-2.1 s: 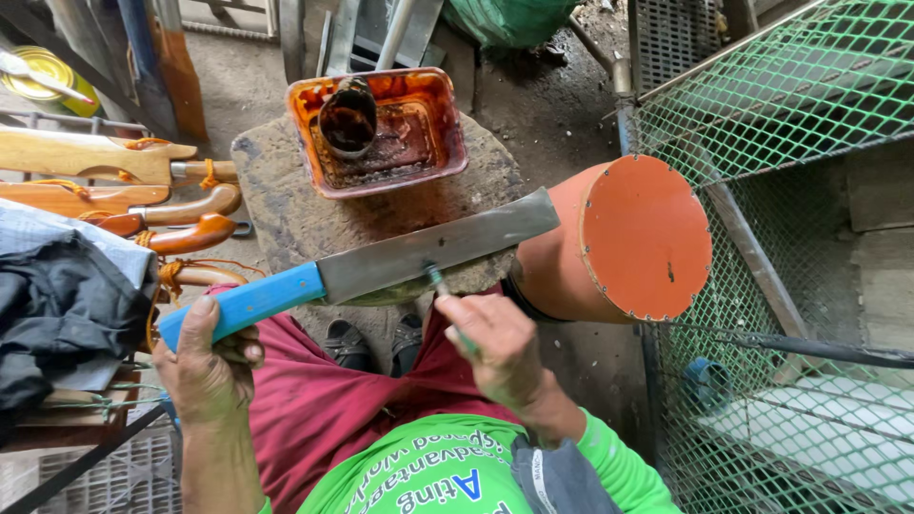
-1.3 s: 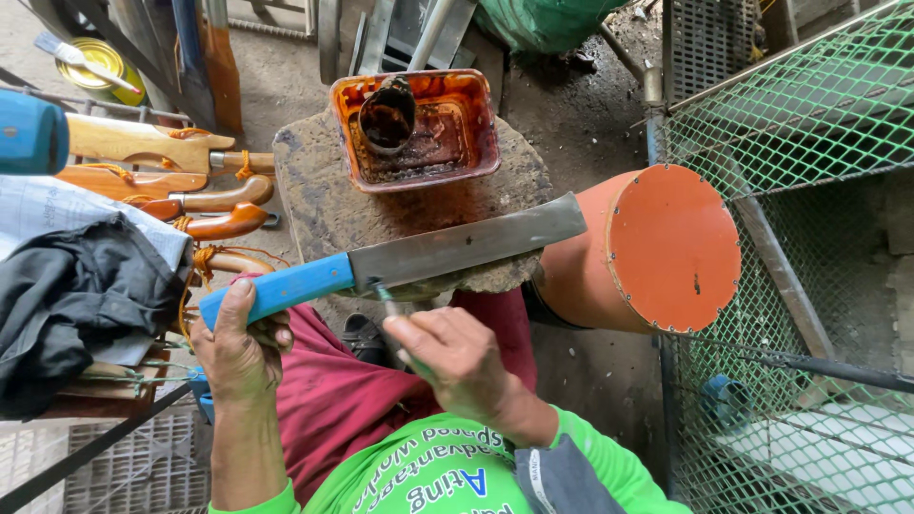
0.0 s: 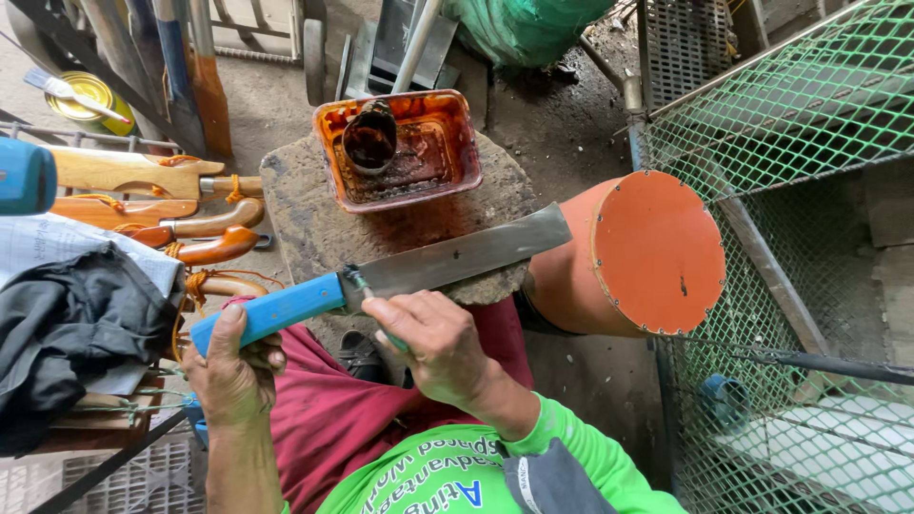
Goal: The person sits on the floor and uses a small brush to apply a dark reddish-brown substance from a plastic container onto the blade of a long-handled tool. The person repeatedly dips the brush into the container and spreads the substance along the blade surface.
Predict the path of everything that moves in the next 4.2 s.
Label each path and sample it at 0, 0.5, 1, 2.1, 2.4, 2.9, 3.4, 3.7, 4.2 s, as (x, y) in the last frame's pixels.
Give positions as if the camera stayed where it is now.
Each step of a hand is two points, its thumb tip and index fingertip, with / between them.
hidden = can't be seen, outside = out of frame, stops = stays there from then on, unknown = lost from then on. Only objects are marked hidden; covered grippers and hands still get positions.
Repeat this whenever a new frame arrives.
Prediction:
green and yellow toothbrush: (378, 310) (386, 300) (587, 231) (546, 288) (502, 300) (522, 297) (506, 306) (446, 309) (378, 308)
right hand: (379, 336)/(373, 305) (389, 324)/(382, 293) (587, 235)/(589, 216) (543, 303)/(541, 280) (506, 317)/(503, 294) (522, 308)/(521, 284) (508, 318)/(503, 295) (446, 327)/(441, 299) (380, 324)/(371, 297)

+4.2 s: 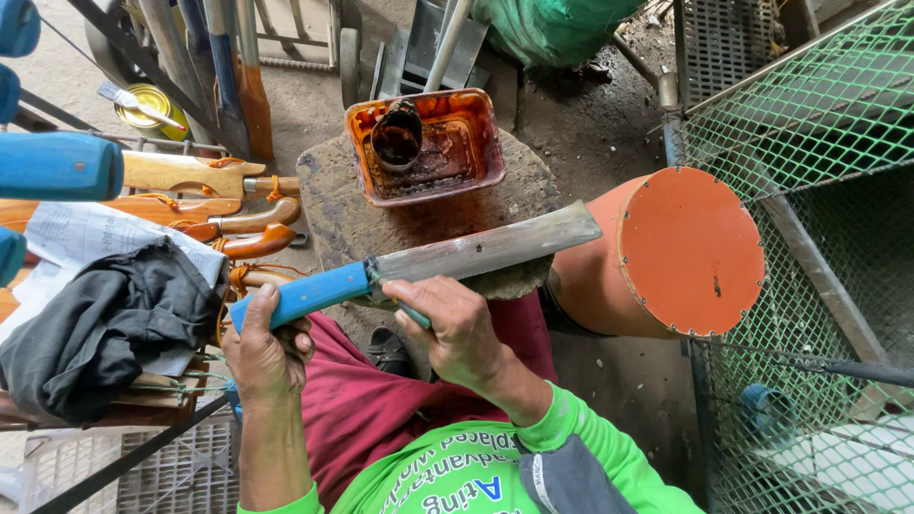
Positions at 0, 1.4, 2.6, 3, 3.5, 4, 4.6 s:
machete with blue handle: (418, 264) (403, 273) (401, 274) (408, 275) (412, 270) stops
green and yellow toothbrush: (398, 296) (597, 226) (578, 263) (494, 289) (514, 284) (419, 139) (427, 134)
left hand: (263, 288)/(280, 296) (261, 292)/(282, 303) (259, 292)/(281, 303) (266, 295)/(287, 306) (304, 326)/(273, 272) (305, 325)/(289, 284) (303, 324)/(280, 293)
right hand: (400, 311)/(392, 284) (602, 232)/(601, 215) (578, 271)/(576, 250) (495, 304)/(494, 279) (524, 290)/(518, 269) (423, 148)/(417, 127) (435, 144)/(429, 123)

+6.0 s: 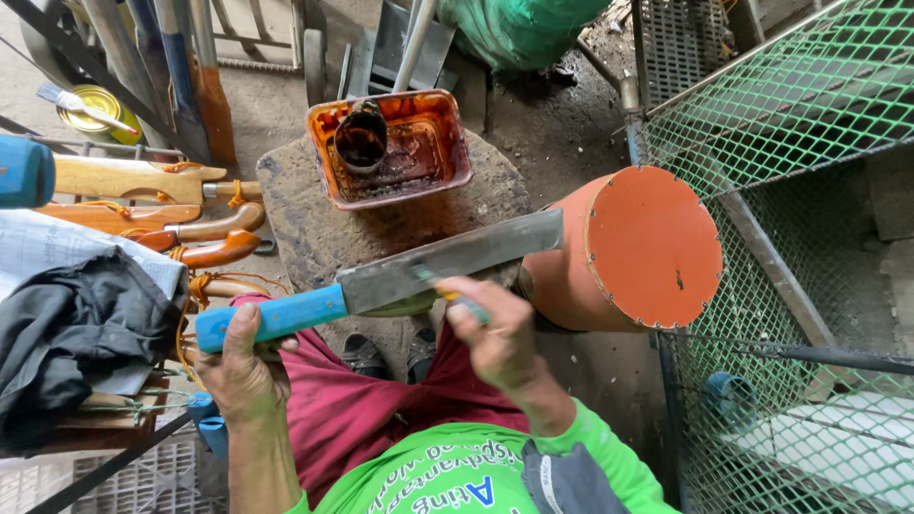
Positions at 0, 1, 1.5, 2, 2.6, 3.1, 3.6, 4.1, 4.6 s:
green and yellow toothbrush: (451, 294) (441, 294) (458, 293) (467, 298) (418, 309) (381, 308) (469, 277) (466, 283) (403, 322)
right hand: (460, 310)/(451, 288) (454, 309)/(441, 288) (469, 313)/(462, 275) (473, 320)/(460, 284) (434, 328)/(417, 293) (399, 333)/(376, 300) (481, 295)/(473, 259) (470, 302)/(461, 266) (424, 347)/(405, 314)

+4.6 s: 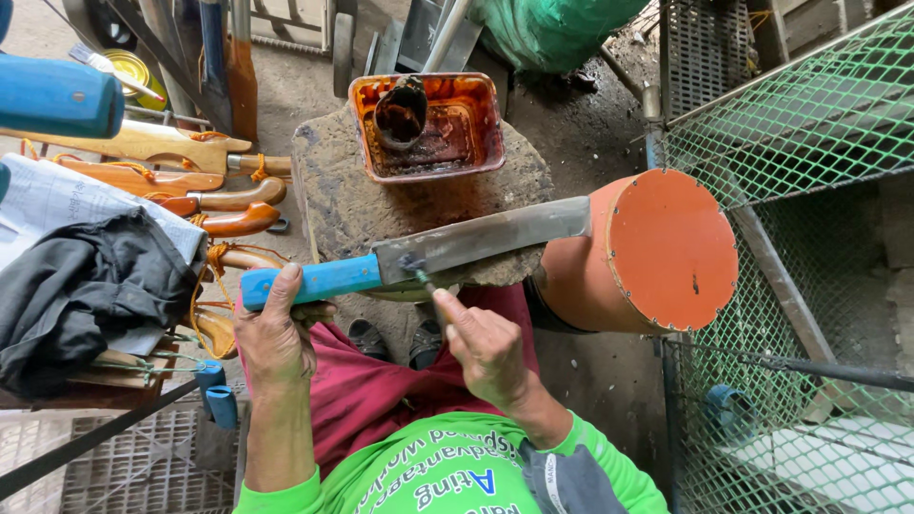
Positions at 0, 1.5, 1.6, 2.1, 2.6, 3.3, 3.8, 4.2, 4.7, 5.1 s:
machete with blue handle: (418, 254) (417, 256) (421, 256) (416, 260) (394, 262) stops
green and yellow toothbrush: (436, 300) (418, 312) (414, 296) (579, 267) (571, 280) (586, 272) (537, 280) (521, 270) (577, 241) (574, 242)
left hand: (289, 270)/(287, 275) (289, 275)/(287, 275) (290, 277)/(287, 277) (287, 276)/(287, 278) (261, 285)/(267, 291) (257, 290)/(266, 294) (260, 293)/(266, 299) (262, 290)/(268, 300) stops
right hand: (454, 327)/(440, 292) (434, 335)/(416, 295) (430, 325)/(417, 286) (582, 283)/(583, 248) (576, 293)/(578, 259) (594, 295)/(598, 262) (547, 304)/(544, 269) (527, 290)/(525, 254) (580, 260)/(582, 224) (577, 256)/(579, 220)

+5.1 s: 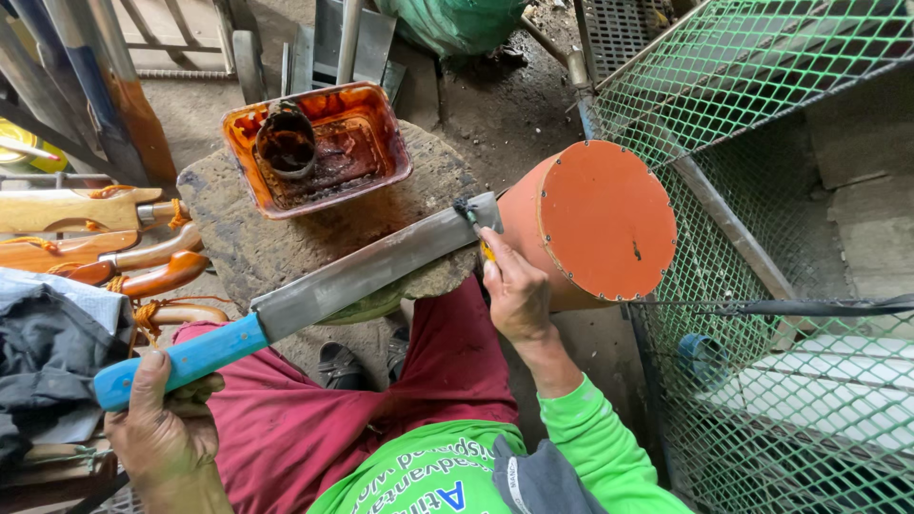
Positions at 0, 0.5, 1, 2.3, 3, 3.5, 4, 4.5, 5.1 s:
machete with blue handle: (303, 298) (299, 301) (299, 302) (296, 301) (325, 294) (323, 291) (326, 290) (324, 295) (314, 300)
green and yellow toothbrush: (484, 247) (457, 255) (506, 251) (496, 278) (469, 271) (455, 280) (319, 323) (378, 302) (513, 238)
left hand: (153, 362)/(164, 376) (153, 362)/(162, 380) (155, 365)/(160, 376) (151, 364)/(158, 375) (178, 350)/(180, 361) (178, 350)/(176, 353) (175, 351)/(171, 349) (181, 350)/(178, 356) (180, 356)/(179, 367)
right hand: (491, 260)/(483, 224) (468, 272)/(460, 234) (511, 269)/(506, 235) (512, 290)/(505, 255) (480, 286)/(473, 250) (469, 295)/(456, 262) (346, 349)/(318, 313) (395, 322)/(374, 283) (514, 253)/(512, 220)

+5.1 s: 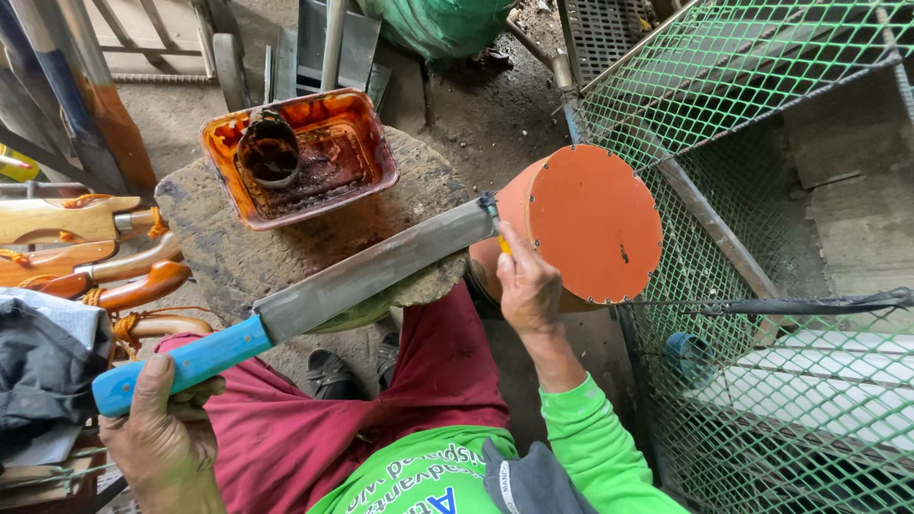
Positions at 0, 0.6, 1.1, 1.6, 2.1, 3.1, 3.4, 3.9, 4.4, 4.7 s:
green and yellow toothbrush: (503, 241) (453, 267) (447, 275) (358, 327) (513, 256) (495, 275) (515, 272) (490, 276) (342, 343) (308, 368)
left hand: (160, 366)/(158, 378) (155, 363)/(159, 378) (136, 366)/(151, 365) (139, 367)/(155, 366) (141, 369)/(155, 367) (139, 367)/(153, 368) (142, 369)/(156, 370) (141, 361)/(157, 362) (142, 360)/(155, 356) (140, 360)/(156, 351)
right hand: (505, 257)/(502, 223) (459, 289)/(454, 250) (456, 293)/(448, 256) (381, 351)/(358, 314) (517, 270)/(518, 237) (503, 291)/(501, 257) (521, 288)/(520, 255) (499, 295)/(495, 260) (370, 369)/(340, 333) (342, 389)/(301, 360)

